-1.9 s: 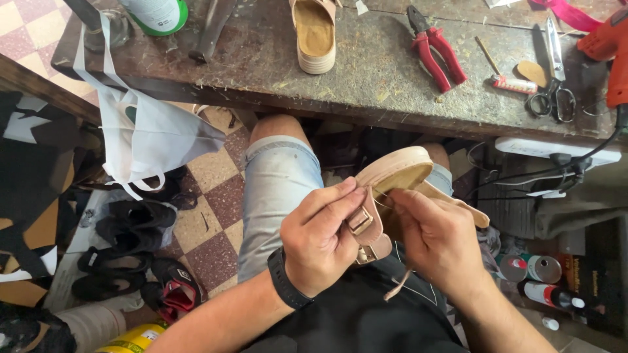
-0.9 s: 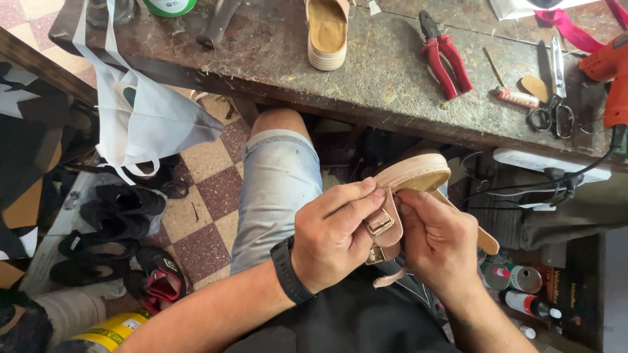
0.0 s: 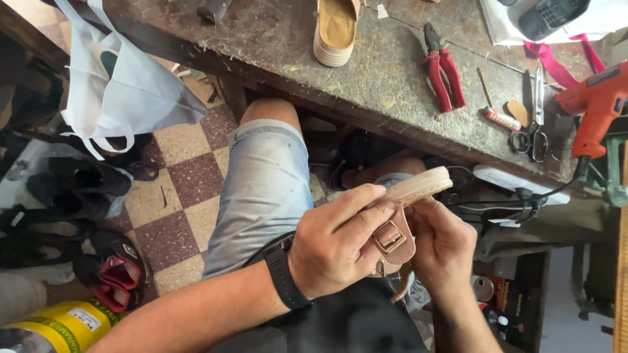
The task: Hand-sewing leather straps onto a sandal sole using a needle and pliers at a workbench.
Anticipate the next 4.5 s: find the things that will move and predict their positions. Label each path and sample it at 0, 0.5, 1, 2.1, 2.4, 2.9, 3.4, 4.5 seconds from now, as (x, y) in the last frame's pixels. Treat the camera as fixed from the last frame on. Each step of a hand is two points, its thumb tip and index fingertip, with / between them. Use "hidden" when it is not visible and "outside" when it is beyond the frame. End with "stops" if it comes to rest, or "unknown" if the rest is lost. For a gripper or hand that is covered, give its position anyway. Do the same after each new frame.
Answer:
pink buckled sandal with loose straps: (395, 221) (390, 224) (391, 224) (324, 159) (305, 130) (315, 130) (314, 132) (320, 125)
red-handled pliers: (441, 67) (441, 67) (441, 67) (441, 67) (437, 61) (362, 161) (347, 152) (339, 150)
needle with white thread: hidden hidden hidden (365, 159) (335, 142) (332, 127) (329, 120) hidden
left hand: (393, 227)/(392, 203) (389, 227)/(390, 205) (390, 225)/(389, 206) (334, 121)/(330, 114) (315, 99)/(315, 95) (319, 98)/(316, 95) (319, 96)/(316, 93) (302, 109)/(316, 96)
right hand: (424, 218)/(405, 204) (403, 209)/(403, 208) (394, 212)/(399, 210) (445, 106)/(456, 92) (424, 87)/(451, 73) (372, 195)/(361, 175) (356, 190)/(341, 170) (346, 186)/(342, 170)

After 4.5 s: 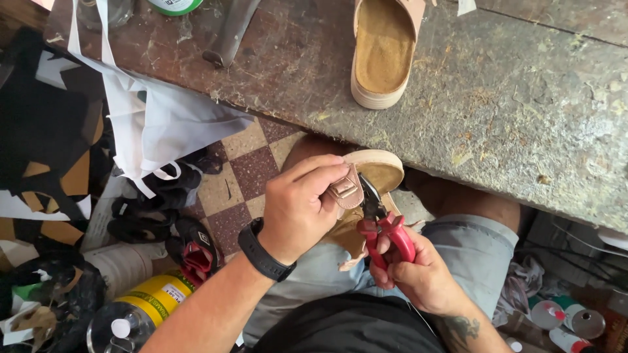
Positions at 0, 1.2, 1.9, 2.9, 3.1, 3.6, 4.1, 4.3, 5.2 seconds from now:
pink buckled sandal with loose straps: (351, 206) (350, 198) (349, 198) (342, 204) (341, 205) (342, 205) (344, 207) (351, 210) (363, 214)
red-handled pliers: (381, 224) (379, 220) (380, 219) (379, 219) (379, 220) (376, 217) (378, 215) (392, 239) (409, 252)
needle with white thread: hidden hidden hidden hidden hidden hidden hidden (373, 196) (387, 312)
left hand: (331, 179)/(347, 167) (329, 183)/(346, 169) (334, 181)/(349, 169) (322, 170)/(341, 156) (322, 170)/(342, 156) (325, 173)/(343, 159) (324, 177)/(346, 161) (334, 181)/(351, 173) (362, 206)/(367, 199)
right hand: (386, 272)/(383, 250) (385, 266)/(381, 247) (389, 272)/(383, 247) (396, 275)/(379, 244) (395, 273)/(383, 242) (390, 270)/(380, 242) (396, 273)/(385, 243) (417, 298)/(394, 262) (441, 313)/(397, 254)

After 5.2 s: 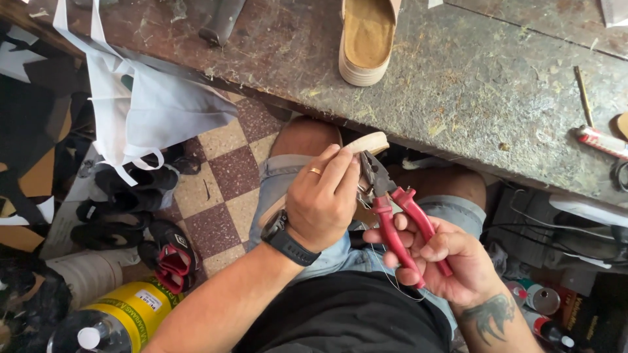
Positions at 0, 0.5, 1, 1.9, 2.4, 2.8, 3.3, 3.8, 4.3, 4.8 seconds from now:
pink buckled sandal with loose straps: (353, 172) (348, 158) (347, 154) (359, 159) (324, 196) (356, 180) (350, 196) (312, 304) (308, 316) outside
red-handled pliers: (394, 206) (385, 193) (383, 172) (391, 202) (478, 189) (506, 118) (554, 100) stops
needle with white thread: (378, 257) (371, 253) (363, 255) (370, 143) (426, 144) (406, 88) (391, 97) (407, 193) (427, 191) (420, 187)
left hand: (353, 163)/(356, 159) (353, 163)/(354, 162) (353, 159)/(356, 153) (346, 163)/(360, 156) (375, 173)/(378, 164) (335, 164)/(369, 140) (340, 177)/(362, 163) (313, 250)/(348, 261) (335, 278)/(336, 283) (303, 311)/(328, 325)
right hand: (424, 259)/(382, 216) (405, 254)/(373, 205) (403, 238)/(372, 190) (422, 261)/(372, 202) (454, 240)/(436, 217) (516, 175)/(490, 143) (428, 148)/(423, 109) (510, 152)/(497, 149) (617, 197)/(614, 191) (562, 224)/(543, 211)

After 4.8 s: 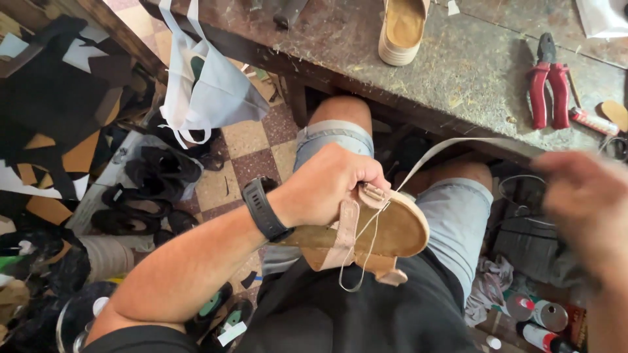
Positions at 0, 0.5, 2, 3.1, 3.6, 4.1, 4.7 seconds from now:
pink buckled sandal with loose straps: (358, 230) (346, 224) (359, 247) (362, 222) (358, 213) (355, 216) (361, 213)
needle with white thread: (442, 147) (438, 152) (402, 172) (408, 172) (402, 168) (391, 165) (407, 137)
left hand: (358, 196)/(380, 203) (349, 189)/(358, 201) (373, 216)/(384, 210) (361, 242)/(370, 217) (352, 257)/(377, 219) (346, 259)/(346, 239) (361, 240)/(359, 253)
right hand: (562, 165)/(547, 158) (574, 182)/(558, 177) (403, 211)/(390, 201) (402, 222)/(397, 197) (403, 210)/(403, 194) (398, 210)/(406, 201) (395, 205)/(407, 184)

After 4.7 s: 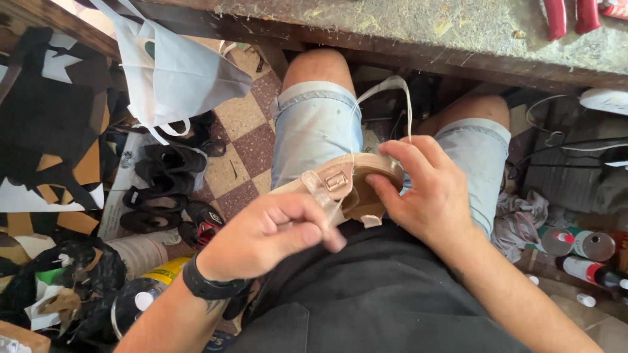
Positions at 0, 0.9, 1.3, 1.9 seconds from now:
left hand: (322, 232)/(325, 246) (330, 221)/(345, 182) (325, 173)/(344, 124) (327, 179)/(345, 136)
right hand: (376, 175)/(384, 150) (371, 168)/(365, 169) (364, 161)/(344, 156) (367, 149)/(366, 156)

